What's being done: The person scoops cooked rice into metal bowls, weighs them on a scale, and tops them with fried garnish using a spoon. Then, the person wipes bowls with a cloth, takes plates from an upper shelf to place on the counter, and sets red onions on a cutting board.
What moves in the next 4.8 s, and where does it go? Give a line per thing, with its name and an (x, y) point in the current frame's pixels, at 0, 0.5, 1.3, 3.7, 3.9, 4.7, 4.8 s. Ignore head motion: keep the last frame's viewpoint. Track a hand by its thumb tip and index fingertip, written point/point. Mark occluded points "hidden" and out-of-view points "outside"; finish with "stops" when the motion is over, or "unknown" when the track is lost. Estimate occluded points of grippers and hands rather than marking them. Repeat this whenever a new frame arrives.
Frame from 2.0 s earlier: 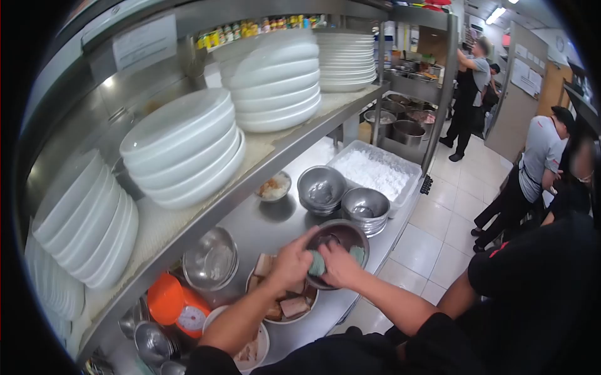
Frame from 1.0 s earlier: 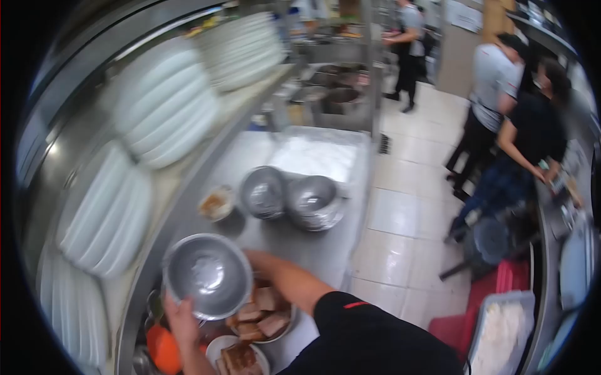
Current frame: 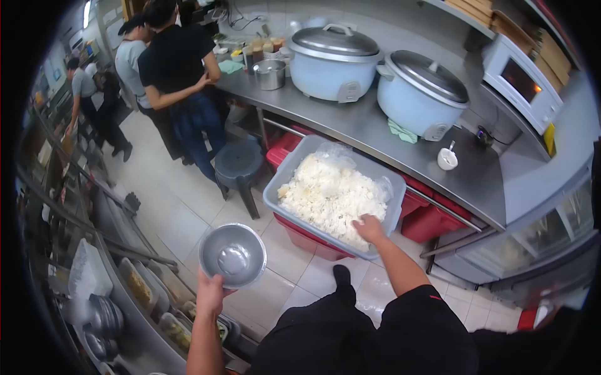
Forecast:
metal bowl: (232, 256) (338, 195) (352, 198) hidden hidden (92, 201) (81, 191)
left hand: (224, 277)/(214, 254) (332, 212)/(334, 188) (358, 203)/(336, 197) unknown
right hand: (351, 222)/(361, 216) (375, 191)/(377, 185) (359, 194)/(360, 199) unknown

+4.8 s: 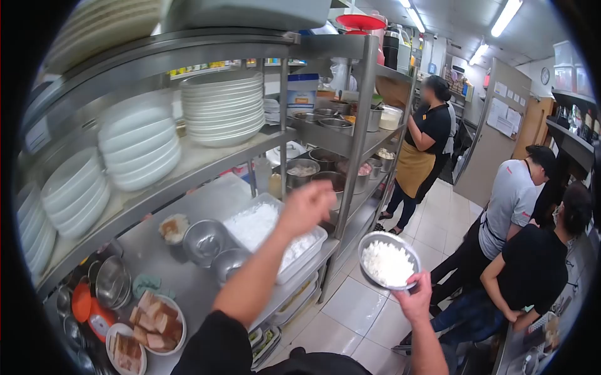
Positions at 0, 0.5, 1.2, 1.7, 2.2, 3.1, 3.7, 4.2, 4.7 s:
metal bowl: (389, 262) (404, 151) (389, 139) (388, 138) (389, 137) (389, 137) (398, 146) (286, 205) (218, 200)
garnish spoon: hidden hidden (356, 111) (343, 119) (376, 117) (366, 114) hidden hidden hidden
left hand: (335, 198)/(333, 192) (347, 113)/(346, 112) (350, 108)/(351, 106) (343, 117)/(339, 119) (368, 110)/(365, 110) (359, 107)/(355, 107) (333, 109)/(335, 105) (194, 252)/(192, 248) (130, 323)/(131, 321)
right hand: (391, 291)/(409, 284) (413, 172)/(425, 164) (402, 152)/(407, 142) (401, 151)/(406, 141) (401, 150)/(406, 141) (401, 151)/(407, 141) (412, 153)/(418, 148) (311, 213)/(315, 199) (219, 209)/(225, 202)

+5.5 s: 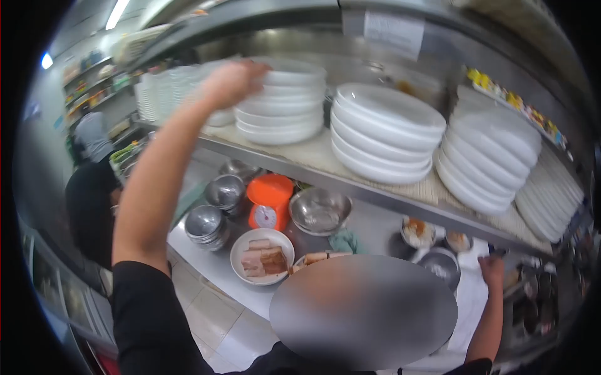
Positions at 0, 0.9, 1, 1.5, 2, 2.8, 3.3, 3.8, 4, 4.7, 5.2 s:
round white plate: (282, 72) (236, 239) (326, 272) (391, 204) (387, 213) (373, 218) stops
squarish white dish: hidden hidden hidden hidden hidden hidden hidden (215, 60) (224, 61) (260, 199) (243, 42)
left hand: (257, 88)/(262, 69) (169, 255)/(164, 226) (287, 287)/(282, 265) (382, 206)/(379, 197) (385, 226)/(384, 220) (238, 239)/(255, 252) (238, 258)/(253, 245) (206, 64)/(205, 59) (209, 57)/(207, 58) (206, 234)/(214, 194) (250, 44)/(225, 41)
right hand: (479, 259)/(485, 261) (456, 271)/(460, 272) (456, 269)/(461, 267) (397, 364)/(402, 365) (401, 361)/(406, 363) (395, 359)/(403, 364) (345, 343)/(356, 344) (339, 350)/(353, 349) (334, 353)/(349, 354) (335, 351)/(349, 352) (337, 350)/(351, 349)

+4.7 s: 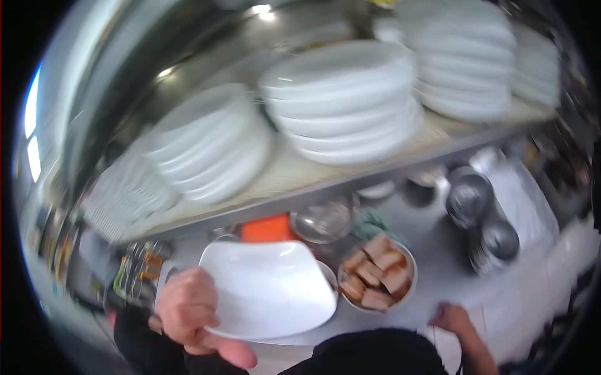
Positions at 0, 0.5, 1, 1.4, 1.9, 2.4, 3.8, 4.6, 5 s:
squarish white dish: (268, 289) (136, 110) (137, 141) (135, 150) stops
round white plate: (195, 114) (195, 114) (195, 114) (202, 119) (165, 264) (406, 227) (416, 202) stops
left hand: (245, 365)/(216, 317) (126, 110)/(100, 128) (126, 138)/(120, 150) (176, 154)/(167, 142) (115, 316)/(96, 304) (400, 250)/(402, 248) (426, 225)/(429, 215) (339, 316)/(336, 301) (278, 360)/(272, 351)
right hand: (429, 326)/(440, 317) (430, 324)/(441, 314) (430, 326)/(441, 318) (430, 327)/(442, 319) (433, 323)/(442, 317) (468, 235)/(472, 227) (469, 158)/(467, 153) (444, 254)/(447, 249) (441, 280)/(446, 278)

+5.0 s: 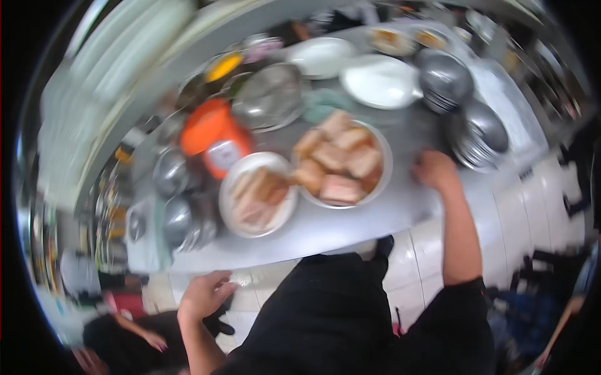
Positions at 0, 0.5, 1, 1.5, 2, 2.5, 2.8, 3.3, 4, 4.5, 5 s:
left hand: (235, 287)/(228, 276) (265, 302)/(272, 300) (257, 327)/(270, 323) (231, 355)/(242, 358) (221, 349)/(229, 351) (194, 326)/(195, 323) (162, 294)/(166, 295) (200, 332)/(207, 335) (217, 351)/(226, 354) (220, 358)/(229, 360) (223, 368)/(228, 369)
right hand: (420, 168)/(425, 166) (254, 189)/(256, 182) (189, 323)/(190, 309) (182, 310)/(182, 300) (167, 267)/(166, 258) (168, 274)/(160, 263) (175, 308)/(182, 301) (160, 245)/(178, 224) (169, 281)/(172, 269) (177, 317)/(179, 307) (188, 333)/(191, 329)

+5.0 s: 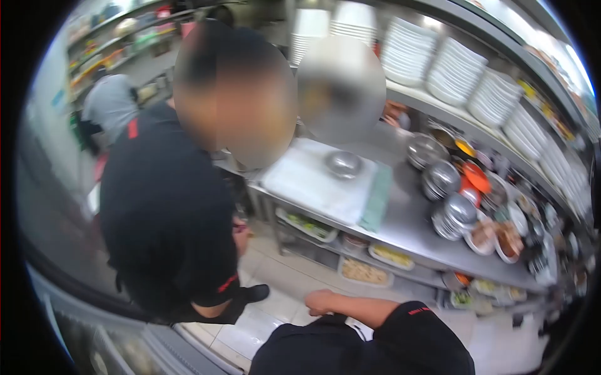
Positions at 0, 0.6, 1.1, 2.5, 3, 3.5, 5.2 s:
left hand: (253, 367)/(252, 369) (259, 348)/(257, 350) (251, 348)/(249, 351) (233, 335)/(228, 339) (274, 265)/(271, 271) (243, 199)/(245, 201) (328, 311)/(319, 311)
right hand: (313, 311)/(315, 308) (355, 257)/(363, 250) (361, 251)/(377, 231) (369, 247)/(373, 245) (363, 227)/(367, 224) (362, 230)/(366, 228) (481, 273)/(490, 267)

